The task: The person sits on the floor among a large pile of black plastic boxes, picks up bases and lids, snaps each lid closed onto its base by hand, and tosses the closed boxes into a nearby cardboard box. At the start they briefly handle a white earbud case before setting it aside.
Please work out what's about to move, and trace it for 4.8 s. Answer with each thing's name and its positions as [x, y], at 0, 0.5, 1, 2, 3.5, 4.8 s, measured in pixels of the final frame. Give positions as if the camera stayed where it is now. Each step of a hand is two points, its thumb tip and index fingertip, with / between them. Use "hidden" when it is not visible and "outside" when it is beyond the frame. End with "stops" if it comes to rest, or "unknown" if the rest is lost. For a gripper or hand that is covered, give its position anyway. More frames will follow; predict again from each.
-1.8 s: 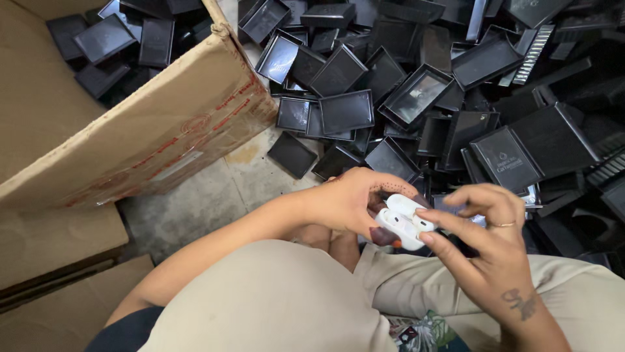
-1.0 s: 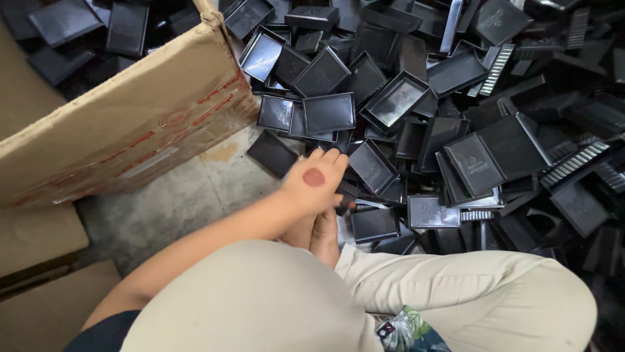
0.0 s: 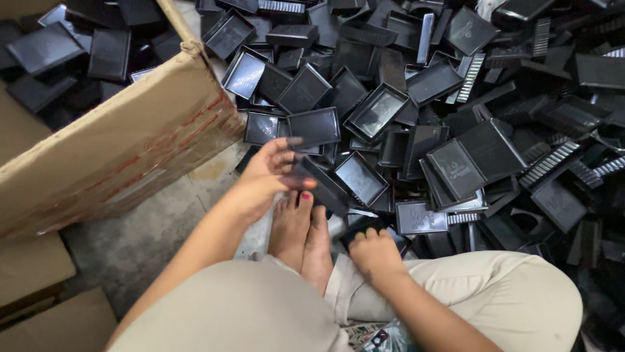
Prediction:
black plastic box base: [320, 186] [302, 193] [319, 225] [315, 179] hidden hidden
black plastic box lid: [421, 216] [421, 216] [421, 216] [352, 200] hidden hidden
black plastic tray: [362, 231] [357, 214] hidden hidden hidden hidden
black plastic box with logo: [456, 170] [456, 170] [456, 170] [456, 170] [451, 160] [46, 71]
left hand: [305, 185]/[300, 140] [303, 160]/[314, 163] [323, 182]/[335, 197] [336, 209]/[327, 149] [306, 204]/[300, 206] [305, 202]/[302, 204]
right hand: [358, 252]/[359, 251] [353, 239]/[352, 233] [416, 179]/[437, 158] [353, 227]/[366, 175] [419, 186]/[464, 139] [461, 174]/[514, 144]

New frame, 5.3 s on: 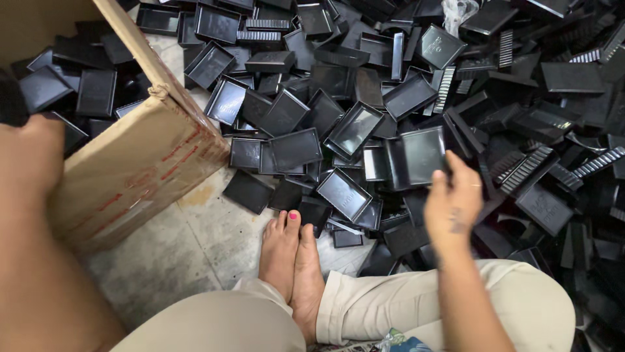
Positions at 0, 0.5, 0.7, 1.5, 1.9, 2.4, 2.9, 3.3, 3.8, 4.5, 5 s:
black ribbed plastic box: [418, 157] [383, 169] [345, 199] [337, 211] [329, 222] hidden hidden hidden hidden hidden hidden
black ribbed box base: hidden hidden hidden hidden hidden hidden [303, 216] [325, 235] [319, 250] [322, 239] [329, 228]
black plastic box lid: hidden hidden [432, 203] [432, 203] [432, 203] [432, 203] [432, 200] [397, 197] [331, 246] [331, 236] [339, 231]
black plastic tray: hidden hidden hidden [344, 172] [344, 172] [352, 179] [349, 188] stops
left hand: [299, 221]/[293, 222] [318, 206]/[298, 173] [345, 235]/[340, 169] [340, 247]/[335, 188] [323, 233]/[330, 196] [306, 223]/[296, 207] [295, 186]/[309, 179] [321, 207]/[327, 205] [328, 209]/[347, 214] [328, 207]/[339, 209] [334, 244]/[346, 215]
right hand: [430, 167]/[450, 149] [369, 198]/[410, 153] [340, 240]/[364, 175] [336, 257]/[353, 194] [330, 243]/[333, 226] [365, 192]/[374, 195] [419, 223]/[417, 179] [396, 198]/[406, 180] [338, 287]/[340, 201] [331, 273]/[334, 195] [334, 266]/[342, 196]

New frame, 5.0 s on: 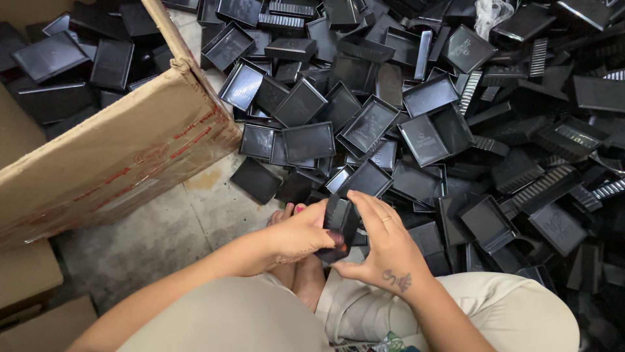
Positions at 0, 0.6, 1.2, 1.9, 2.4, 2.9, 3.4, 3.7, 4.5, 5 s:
black ribbed box base: [335, 225] [332, 223] [323, 271] hidden hidden hidden hidden hidden hidden hidden
black plastic box lid: [346, 229] [344, 229] [327, 269] hidden hidden hidden hidden hidden hidden hidden
black ribbed box base: hidden hidden hidden hidden [346, 249] [319, 212] [333, 213] [332, 228] [306, 191] [312, 196]
glossy black lid with logo: hidden hidden hidden hidden hidden [343, 224] [349, 226] [358, 235] hidden hidden
black lid with curved notch: hidden hidden hidden hidden hidden hidden hidden hidden [334, 239] [342, 228]
left hand: [339, 241]/[353, 213] [346, 243]/[357, 212] [339, 234]/[334, 203] [304, 212]/[297, 195] [342, 251]/[343, 203] [316, 213]/[354, 223] [345, 216]/[355, 225] [338, 208]/[349, 229] [324, 194]/[331, 183] [334, 210]/[318, 188]
right hand: [337, 264]/[353, 193] [333, 266]/[354, 195] [334, 261]/[356, 240] [392, 205]/[381, 188] [341, 251]/[337, 233] [377, 208]/[378, 195] [335, 257]/[356, 181] [332, 270]/[341, 204] [332, 245]/[337, 224] [343, 238]/[352, 225]

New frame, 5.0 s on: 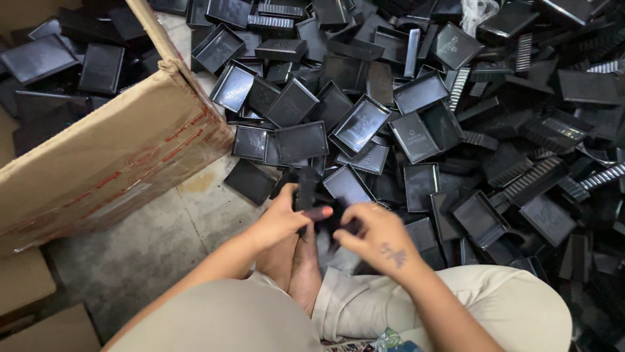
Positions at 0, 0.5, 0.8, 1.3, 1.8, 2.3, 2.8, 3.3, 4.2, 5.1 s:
black ribbed box base: [307, 196] [311, 215] [315, 192] [325, 209] [317, 212] [16, 88] hidden hidden hidden hidden
black lid with curved notch: [337, 227] [331, 216] [350, 200] [335, 211] [324, 214] [25, 88] hidden hidden hidden hidden
black ribbed plastic box: [421, 187] [421, 187] [421, 187] [421, 187] [421, 187] [421, 187] [420, 186] [346, 211] [352, 224] [152, 121]
left hand: [329, 208]/[312, 188] [325, 209]/[335, 213] [331, 222]/[332, 185] [333, 250]/[332, 191] [337, 243]/[337, 189] [108, 88]/[34, 92] [295, 191]/[304, 167] [333, 209]/[342, 166] [352, 227]/[352, 198] [284, 193]/[275, 174]
right hand: [339, 237]/[347, 224] [323, 246]/[348, 186] [334, 234]/[359, 186] [324, 247]/[338, 193] [312, 261]/[317, 216] [389, 263]/[377, 190] [406, 201]/[440, 159] [360, 210]/[358, 177] [364, 200]/[359, 191] [417, 221]/[462, 168]

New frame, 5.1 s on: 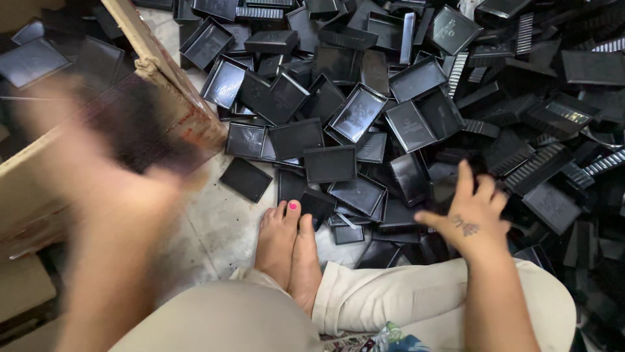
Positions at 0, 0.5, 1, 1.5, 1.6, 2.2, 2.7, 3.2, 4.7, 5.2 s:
black lid with curved notch: hidden [409, 175] [419, 164] [352, 207] [362, 206] [357, 196] [353, 194] [366, 178] hidden hidden
black plastic box base: hidden hidden hidden [295, 160] [295, 160] [314, 162] [325, 190] [325, 196] hidden hidden
left hand: [279, 190]/[269, 171] [319, 206]/[327, 158] [305, 227]/[329, 184] [322, 238]/[334, 172] [286, 200]/[301, 155] [291, 193]/[289, 181] [316, 200]/[339, 161] [321, 223]/[320, 191] unknown
right hand: [416, 213]/[462, 157] [384, 199]/[421, 147] [384, 189]/[432, 137] [355, 240]/[360, 188] [365, 237]/[369, 185] [354, 229]/[363, 170] [352, 225]/[358, 169] [351, 211]/[377, 157] [380, 223]/[380, 205] [340, 263]/[354, 233]

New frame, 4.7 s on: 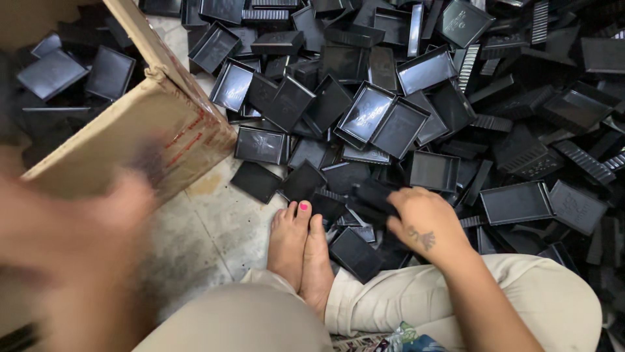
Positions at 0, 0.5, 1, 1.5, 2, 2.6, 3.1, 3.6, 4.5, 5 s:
black ribbed box base: [304, 183] [309, 186] [304, 191] [320, 212] [328, 201] [331, 196] [201, 161] hidden hidden hidden
black lid with logo: [355, 254] [355, 254] [359, 232] [353, 190] [343, 198] [342, 194] [216, 163] hidden hidden hidden
black ribbed box base: hidden hidden hidden hidden hidden hidden hidden [350, 198] [282, 187] [315, 203]
right hand: [391, 222]/[390, 204] [351, 262]/[365, 232] [352, 258]/[342, 218] [374, 197]/[370, 179] [335, 234]/[355, 185] [332, 236]/[348, 190] [342, 231]/[351, 190] [359, 219]/[362, 201] [430, 153]/[423, 149] [344, 196]/[353, 183]

